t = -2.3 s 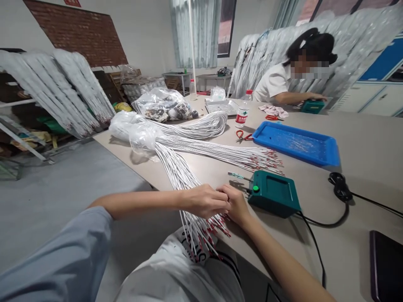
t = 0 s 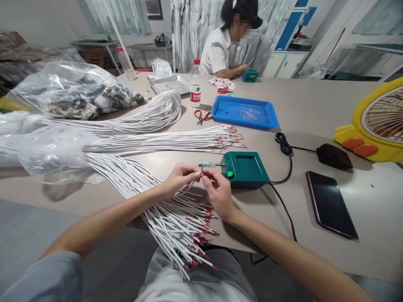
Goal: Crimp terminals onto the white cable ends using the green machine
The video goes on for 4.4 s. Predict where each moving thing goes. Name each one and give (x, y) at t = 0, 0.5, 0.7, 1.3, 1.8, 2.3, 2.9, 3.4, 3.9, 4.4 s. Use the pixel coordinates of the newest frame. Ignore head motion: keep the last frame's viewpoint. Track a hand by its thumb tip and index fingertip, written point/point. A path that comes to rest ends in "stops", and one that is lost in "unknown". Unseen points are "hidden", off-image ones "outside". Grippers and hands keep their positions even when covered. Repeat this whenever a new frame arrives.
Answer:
left hand: (202, 174)/(201, 180) (203, 180)/(200, 186) (203, 181)/(199, 187) (203, 181)/(200, 188) (205, 183)/(202, 189) (204, 181)/(202, 186) (203, 180)/(201, 185) (202, 177)/(199, 180) (203, 179)/(201, 184) (202, 179)/(200, 185)
right hand: (204, 177)/(200, 172) (204, 179)/(204, 169) (203, 178)/(202, 170) (208, 179)/(205, 177) (204, 177)/(204, 183) (204, 178)/(205, 183) (204, 177)/(204, 179) (204, 178)/(205, 182) (204, 176)/(203, 167) (205, 177)/(203, 174)

